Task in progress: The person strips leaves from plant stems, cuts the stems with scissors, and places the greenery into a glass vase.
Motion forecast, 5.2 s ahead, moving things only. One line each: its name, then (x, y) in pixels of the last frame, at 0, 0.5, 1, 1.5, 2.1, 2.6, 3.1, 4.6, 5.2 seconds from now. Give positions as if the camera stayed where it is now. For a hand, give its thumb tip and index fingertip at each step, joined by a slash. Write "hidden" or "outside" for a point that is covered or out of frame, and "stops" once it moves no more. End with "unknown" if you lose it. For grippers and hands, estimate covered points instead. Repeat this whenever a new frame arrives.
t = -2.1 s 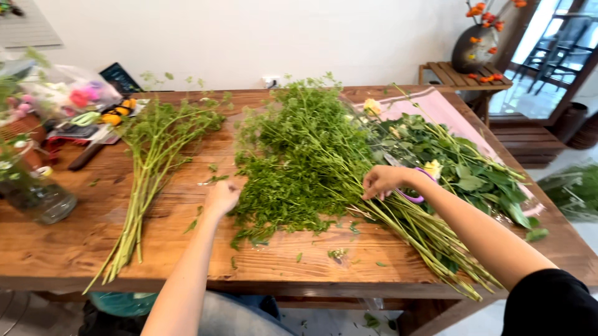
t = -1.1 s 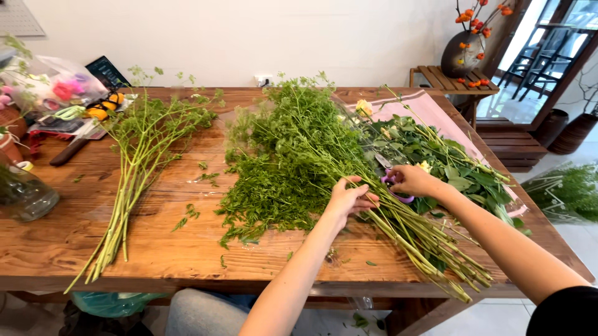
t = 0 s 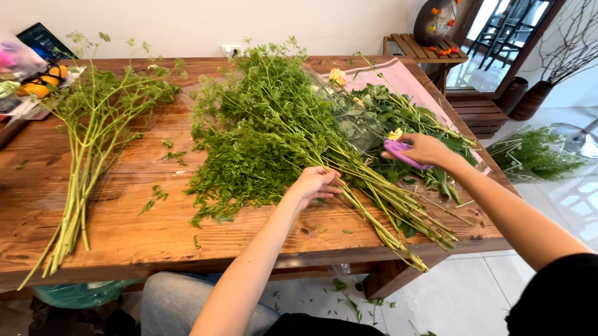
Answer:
purple-handled scissors: (400, 152) (403, 195) (398, 200) (337, 163) (265, 189) stops
thin sprig with small white flower: hidden hidden (301, 151) (230, 130) (229, 156) (234, 150) (236, 160) (236, 149) (238, 158)
left hand: (335, 173)/(339, 175) (336, 166)/(339, 170) (335, 164)/(339, 167) (261, 135)/(265, 139) (261, 177)/(261, 181) (217, 139)/(222, 142) (215, 148)/(228, 149) (221, 134)/(218, 137) (226, 139)/(228, 142)
right hand: (390, 156)/(396, 148) (409, 205)/(390, 180) (409, 207)/(392, 193) (340, 177)/(331, 160) (226, 126)/(227, 117) (224, 139)/(220, 150) (230, 162)/(237, 175) (229, 144)/(224, 152) (226, 146)/(223, 154)

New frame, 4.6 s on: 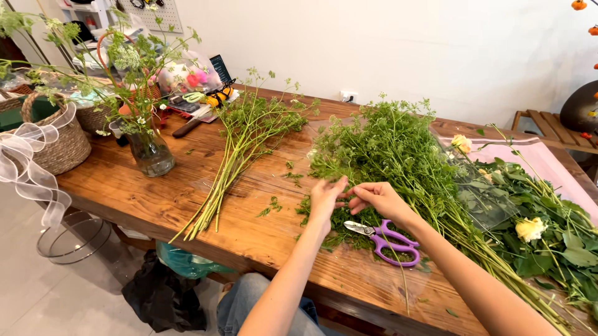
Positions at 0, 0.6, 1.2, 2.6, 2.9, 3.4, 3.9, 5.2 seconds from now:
left hand: (349, 176)/(342, 177) (350, 181)/(349, 184) (340, 180)/(347, 188) (360, 184)/(360, 192) (362, 185)/(361, 194) (364, 187)/(363, 196) stops
right hand: (355, 188)/(346, 192) (351, 188)/(344, 194) (345, 187)/(339, 192) (356, 177)/(354, 178) (356, 183)/(353, 181) (367, 182)/(365, 180) (364, 187)/(359, 188) (356, 171)/(355, 165)

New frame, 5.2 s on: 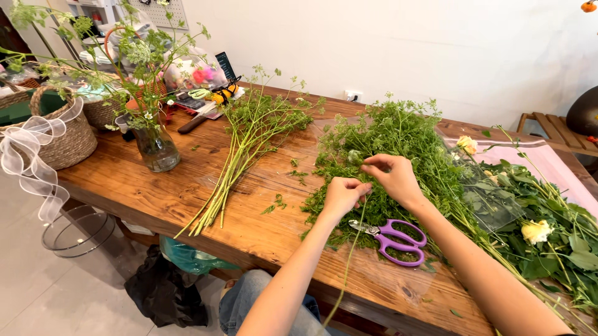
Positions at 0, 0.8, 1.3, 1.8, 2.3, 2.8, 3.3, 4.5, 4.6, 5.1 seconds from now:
thin sprig with small white flower: (364, 201) (361, 194) (359, 192) (358, 192) (358, 194) (355, 189) (359, 191) (357, 197) (354, 189) (364, 189)
left hand: (371, 186)/(370, 192) (366, 174)/(363, 176) (365, 165)/(365, 170) (363, 167)/(365, 171) (362, 170)/(362, 175) (342, 161)/(346, 164) (361, 176)/(360, 176) (359, 181)/(355, 179) (352, 173)/(349, 171) (360, 173)/(358, 177)
right hand: (361, 170)/(359, 163) (362, 157)/(358, 155) (363, 165)/(364, 164) (361, 165)/(353, 154) (380, 153)/(377, 151) (360, 163)/(352, 157) (361, 167)/(361, 170) (374, 150)/(377, 150) (365, 165)/(364, 168) (357, 181)/(353, 186)

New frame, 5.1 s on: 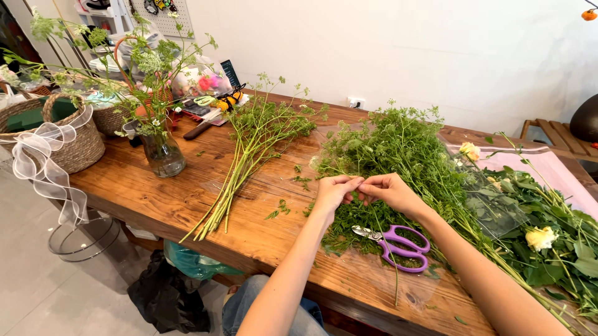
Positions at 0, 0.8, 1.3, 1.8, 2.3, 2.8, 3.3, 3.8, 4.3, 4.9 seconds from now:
thin sprig with small white flower: (366, 194) (267, 149) (120, 139) (52, 144) (13, 116) (81, 109) (74, 103) hidden hidden hidden
glass vase with greenery: (163, 153) (163, 153) (163, 153) (163, 153) (163, 153) (163, 153) (158, 153) (147, 151) (140, 138) (152, 150)
left hand: (362, 178)/(361, 183) (285, 149)/(287, 150) (98, 128)/(108, 135) (57, 135)/(64, 139) (22, 104)/(31, 105) (131, 123)/(127, 131) (170, 135)/(138, 134) (154, 133)/(127, 133) (172, 152)/(152, 151) (312, 119)/(312, 118)
right hand: (359, 186)/(355, 191) (312, 189)/(308, 190) (257, 186)/(253, 187) (259, 191)/(257, 194) (274, 184)/(269, 185) (288, 184)/(283, 186) (285, 176)/(280, 179) (285, 176)/(281, 179) (299, 165)/(296, 168) (409, 181)/(409, 186)

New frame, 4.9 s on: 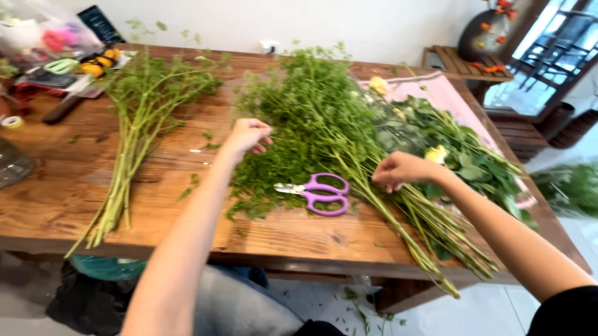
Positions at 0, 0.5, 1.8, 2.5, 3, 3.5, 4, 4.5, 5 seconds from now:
long slender leafy stem: hidden (378, 193) (417, 175) (375, 199) (356, 191) (345, 213) (322, 233) (315, 222) (302, 221)
thick branching leafy stem: (360, 182) (432, 176) (482, 128) (444, 191) stops
left hand: (270, 132)/(270, 130) (383, 194)/(385, 196) (410, 152)/(400, 154) (373, 188)/(355, 178) (362, 188)/(361, 188) (308, 196)/(310, 191) (288, 210)/(289, 217) (292, 205)/(292, 207) (281, 192)/(287, 192)
right hand: (374, 179)/(375, 183) (446, 191)/(439, 194) (484, 153)/(470, 153) (415, 192)/(413, 190) (371, 176)/(366, 181) (337, 213)/(332, 214) (302, 235)/(302, 229) (301, 217)/(300, 218) (292, 210)/(290, 212)

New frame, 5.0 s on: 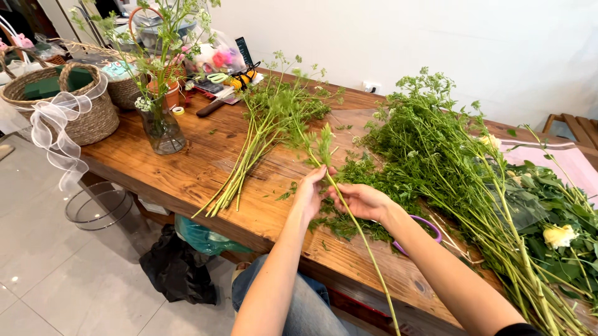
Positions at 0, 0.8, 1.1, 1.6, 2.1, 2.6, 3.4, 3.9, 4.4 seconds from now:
purple-handled scissors: (419, 233) (419, 233) (405, 234) (414, 225) (414, 220) (420, 228) stops
long slender leafy stem: (342, 199) (271, 176) (245, 175) (243, 175) (250, 173) (277, 180) (365, 224) (358, 236) (362, 230)
left hand: (329, 166)/(334, 169) (230, 164)/(236, 168) (195, 165)/(201, 168) (193, 168)/(202, 170) (207, 162)/(215, 165) (240, 160)/(244, 166) (351, 211)/(349, 221) (341, 235)/(335, 240) (338, 199)/(320, 193)
right hand: (336, 186)/(333, 188) (373, 196)/(379, 190) (410, 237)/(402, 216) (401, 237)/(401, 225) (391, 222)/(399, 223) (416, 225)/(410, 209) (356, 207)/(352, 208) (350, 209)/(349, 210) (347, 214)/(346, 213)

